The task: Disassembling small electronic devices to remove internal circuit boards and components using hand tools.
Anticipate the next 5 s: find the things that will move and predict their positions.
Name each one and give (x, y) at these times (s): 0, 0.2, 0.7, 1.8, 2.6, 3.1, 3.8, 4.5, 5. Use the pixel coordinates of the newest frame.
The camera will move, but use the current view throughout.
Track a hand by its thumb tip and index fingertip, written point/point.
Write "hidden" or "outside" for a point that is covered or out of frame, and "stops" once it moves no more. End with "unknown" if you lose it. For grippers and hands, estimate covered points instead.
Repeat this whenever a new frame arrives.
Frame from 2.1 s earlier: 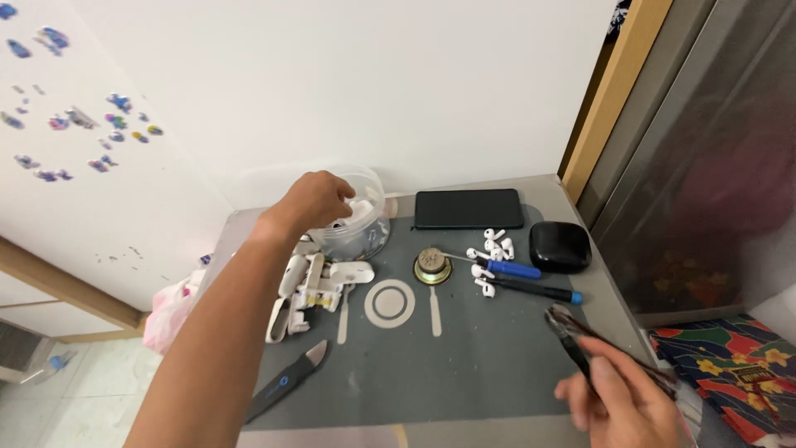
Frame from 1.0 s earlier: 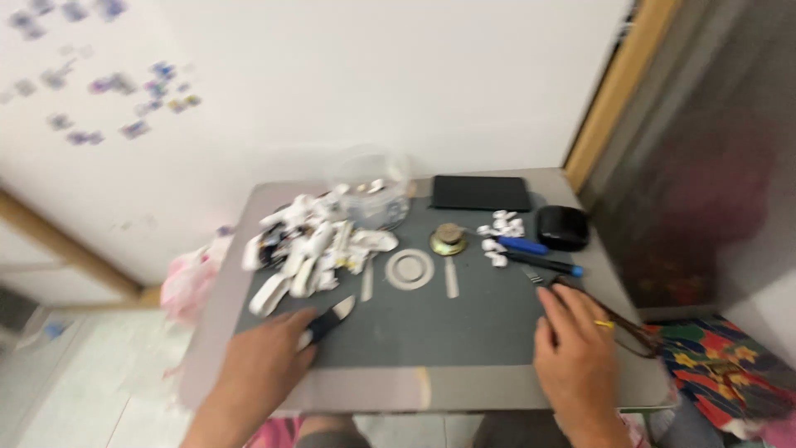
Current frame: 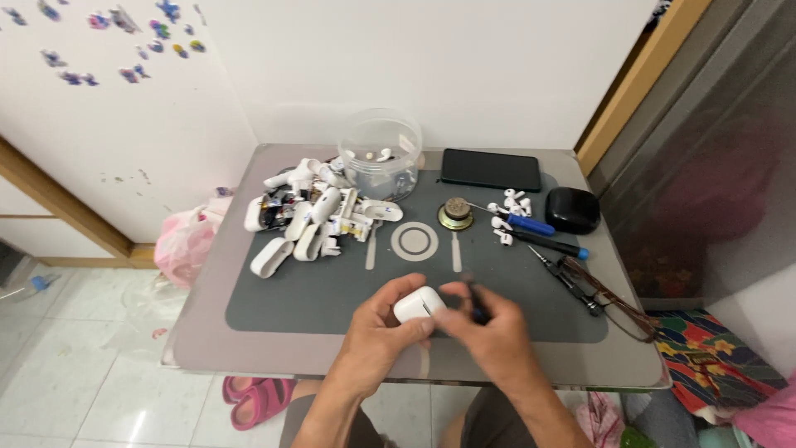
black precision screwdriver: (568, 283) (568, 283) (568, 283) (568, 283) (568, 283) (568, 283) (506, 274) (463, 264) (464, 263)
black pry knife with blue logo: (475, 302) (472, 303) (527, 273) (554, 282) stops
blue-handled screwdriver: (522, 223) (522, 223) (522, 223) (527, 213) (580, 245) (592, 294) (520, 310) (548, 231) (553, 233)
white earbud case outer shell: (419, 306) (421, 311) (408, 292) hidden hidden hidden (463, 296) (443, 258) (444, 256)
left hand: (432, 321)/(425, 281) (436, 327)/(431, 300) (388, 285)/(409, 277) (452, 234)/(431, 198) (463, 229)/(444, 196) (489, 283)/(483, 252) (494, 252)/(484, 277) (469, 234)/(456, 234) (468, 236)/(457, 245)
right hand: (439, 313)/(442, 293) (440, 312)/(444, 309) (539, 260)/(554, 238) (528, 218)/(518, 207) (598, 229)/(568, 228) (582, 295)/(585, 294) (506, 313)/(509, 311) (554, 234)/(564, 248) (548, 234)/(541, 223)

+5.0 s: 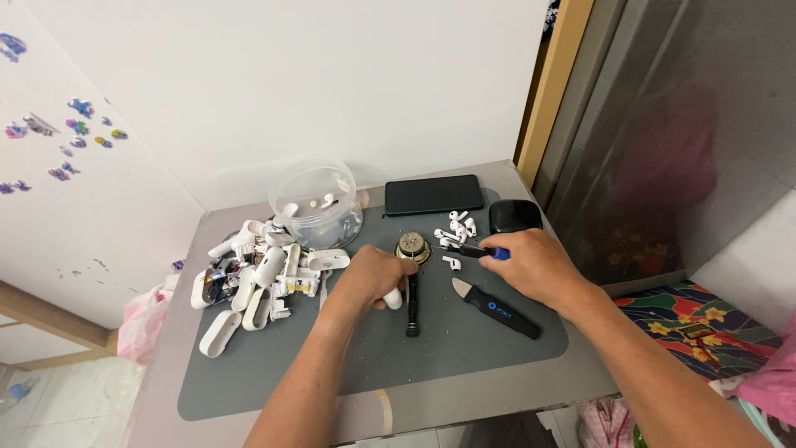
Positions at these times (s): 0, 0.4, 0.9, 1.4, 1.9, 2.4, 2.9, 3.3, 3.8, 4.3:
black precision screwdriver: (412, 302) (414, 304) (410, 304) (410, 304) (410, 302) (422, 303) (430, 303) (427, 303) (450, 290) (450, 290)
blue-handled screwdriver: (496, 253) (481, 248) (478, 249) (477, 251) (483, 249) (523, 312) (529, 348) (523, 328) (569, 361) (395, 363)
white earbud case outer shell: (393, 297) (391, 298) (390, 298) (390, 298) (387, 297) (394, 301) (405, 305) (403, 303) (401, 325) (336, 353)
left hand: (412, 272)/(405, 283) (417, 272)/(413, 263) (414, 271)/(414, 260) (417, 271)/(411, 262) (413, 274)/(410, 264) (419, 274)/(418, 273) (424, 282)/(422, 266) (422, 279)/(421, 268) (408, 288)/(413, 278) (319, 335)/(322, 327)
right hand: (488, 256)/(482, 245) (473, 250)/(470, 241) (472, 249)/(469, 245) (476, 253)/(470, 246) (479, 251)/(471, 233) (489, 304)/(489, 279) (497, 333)/(493, 310) (506, 327)/(520, 311) (541, 344)/(552, 306) (387, 366)/(381, 368)

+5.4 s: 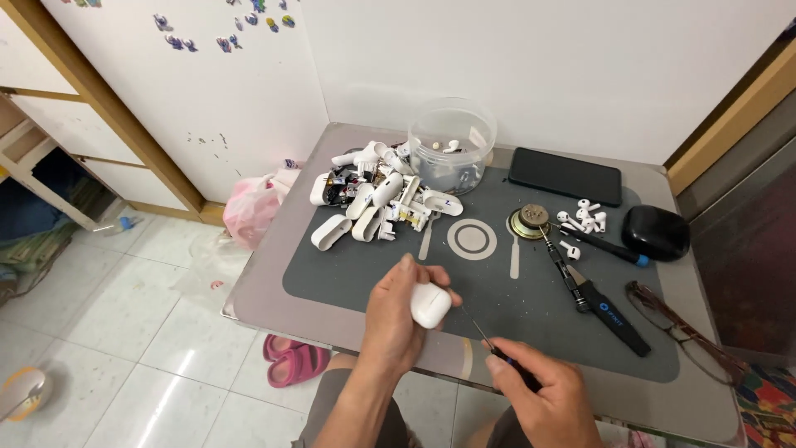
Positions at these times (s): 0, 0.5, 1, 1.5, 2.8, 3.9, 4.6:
blue-handled screwdriver: (504, 358) (475, 318) (487, 310) (491, 360) (510, 376) (485, 335) (520, 330)
white earbud case outer shell: (429, 305) (448, 306) (436, 296) (437, 300) (448, 293) (465, 306) (443, 273)
white earbud case lid with hinge: hidden hidden (459, 296) (456, 299) (468, 294) (485, 309) (468, 265)
left hand: (411, 254)/(425, 284) (426, 273)/(445, 270) (421, 256)/(445, 290) (414, 266)/(444, 286) (441, 265)/(447, 304) (462, 273)/(453, 311) (452, 262)/(447, 271)
right hand: (495, 361)/(488, 341) (448, 322)/(447, 316) (466, 308)/(466, 278) (487, 360)/(476, 354) (495, 333)/(467, 343) (483, 339)/(467, 364) (508, 318)/(489, 313)

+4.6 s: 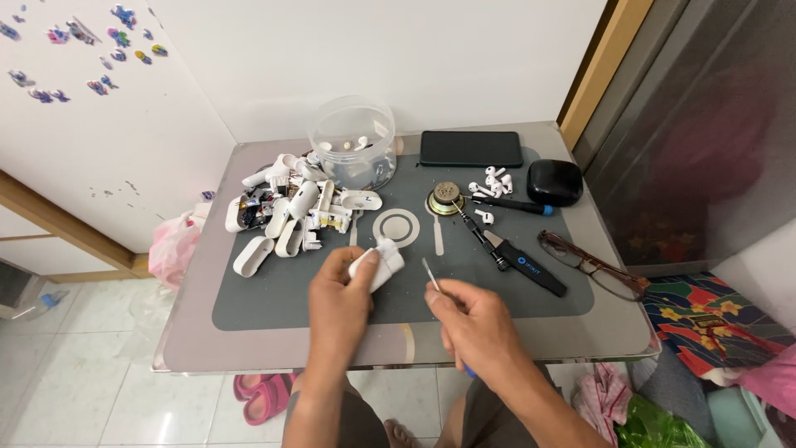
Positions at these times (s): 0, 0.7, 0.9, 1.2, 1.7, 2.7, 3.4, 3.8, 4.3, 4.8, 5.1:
blue-handled screwdriver: (446, 302) (468, 299) (466, 298) (472, 297) (448, 287) (447, 284) (444, 306) (415, 303) (418, 312) stops
white earbud case outer shell: (372, 268) (348, 262) (338, 263) (322, 254) (309, 260) stops
white earbud case lid with hinge: (389, 254) (385, 271) (387, 270) (391, 269) (398, 267) (407, 276) (379, 262) (367, 267) (377, 265) (368, 264) (369, 265)
white plastic inner case frame: hidden (393, 286) (397, 285) (392, 282) (384, 277) (397, 288) (371, 274) (357, 283) stops
small circuit board with copper coil: hidden hidden hidden hidden hidden (391, 292) (367, 276) (363, 276) (359, 276) stops
left hand: (374, 255)/(372, 264) (361, 277)/(347, 255) (418, 299)/(387, 264) (377, 281)/(381, 245) (384, 291)/(394, 270) (404, 310)/(400, 262) (376, 279)/(375, 252) (349, 267)/(379, 255) (365, 277)/(368, 246) (368, 280)/(363, 249) (367, 278)/(362, 250)
right hand: (430, 295)/(418, 294) (459, 261)/(446, 241) (457, 264)/(450, 235) (460, 267)/(449, 243) (442, 289)/(428, 276) (418, 282)/(412, 283) (435, 270)/(416, 274) (411, 302)/(404, 325) (397, 309)/(413, 336) (408, 305)/(407, 320) (408, 304)/(403, 293)

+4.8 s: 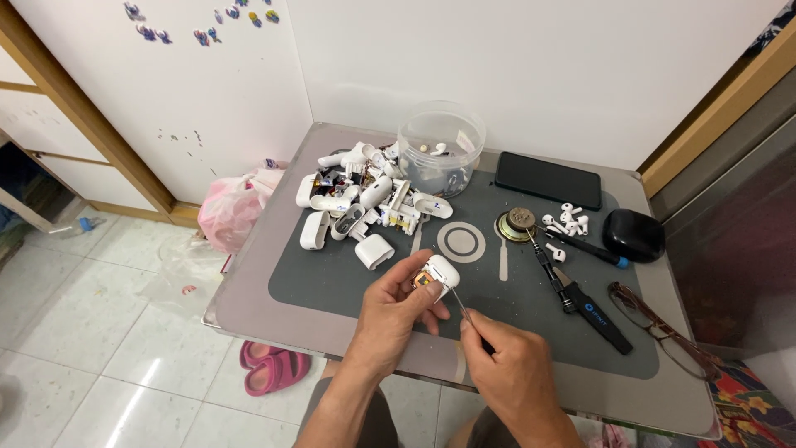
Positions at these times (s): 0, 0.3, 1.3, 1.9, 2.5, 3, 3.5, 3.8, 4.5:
blue-handled screwdriver: (480, 335) (479, 334) (459, 318) (466, 315) (498, 339) (529, 308) (541, 317) stops
white earbud case lid with hinge: (443, 270) (443, 271) (433, 257) (450, 264) (460, 270) (499, 268) (511, 269) (506, 272) (500, 275)
white plastic inner case frame: (432, 284) (432, 283) (426, 273) (436, 279) (446, 284) (443, 283) (450, 265) stops
small circuit board with copper coil: (424, 283) (425, 283) (417, 267) (428, 280) (430, 287) (422, 288) (416, 293) (411, 296) hidden
left hand: (440, 286)/(435, 254) (439, 284)/(432, 255) (428, 268)/(423, 248) (442, 283)/(435, 254) (445, 295)/(449, 263) (438, 300)/(441, 276) (429, 277)/(434, 259) (380, 246)/(435, 248) (363, 259)/(365, 243)
right hand: (471, 321)/(466, 335) (471, 320)/(467, 307) (446, 305)/(448, 333) (452, 297)/(450, 327) (468, 279)/(460, 269) (501, 274)/(506, 263) (517, 281)/(519, 270) (520, 282)/(516, 271) (513, 283)/(507, 273)

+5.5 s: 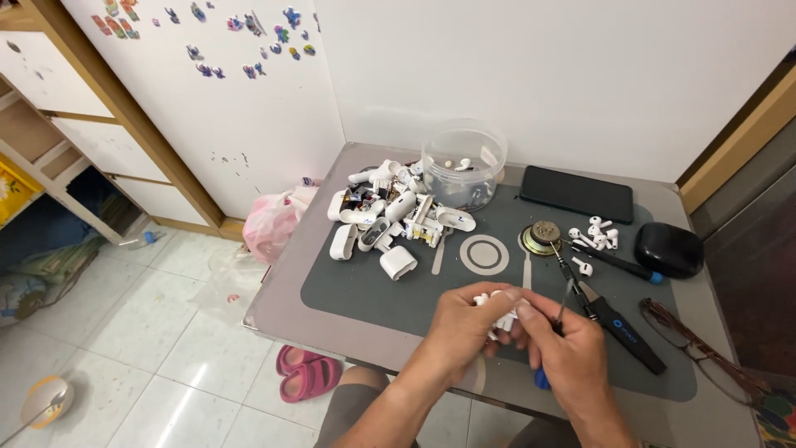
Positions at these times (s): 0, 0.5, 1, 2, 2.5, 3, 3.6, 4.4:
blue-handled screwdriver: (553, 333) (550, 336) (532, 338) (659, 394) (656, 389) (646, 386) (543, 340) (560, 317)
white earbud case outer shell: (398, 263) (408, 256) (403, 245) stops
white earbud case lid with hinge: (507, 316) hidden hidden (386, 261) stops
white earbud: (578, 236) (578, 236) (578, 236) (578, 236) (581, 230) (593, 205) (494, 295) (490, 300)
left hand: (519, 293)/(524, 302) (403, 268)/(401, 254) (420, 262)/(420, 252) (543, 271)/(556, 254) (580, 217)/(577, 228) (588, 201)/(578, 206) (500, 290)/(504, 299) (494, 294)/(504, 306)
right hand: (524, 308)/(514, 292) (527, 305)/(517, 286) (502, 326)/(508, 282) (668, 353)/(642, 332) (677, 353)/(636, 329) (658, 352)/(634, 324) (527, 308)/(514, 297) (556, 321)/(552, 303)

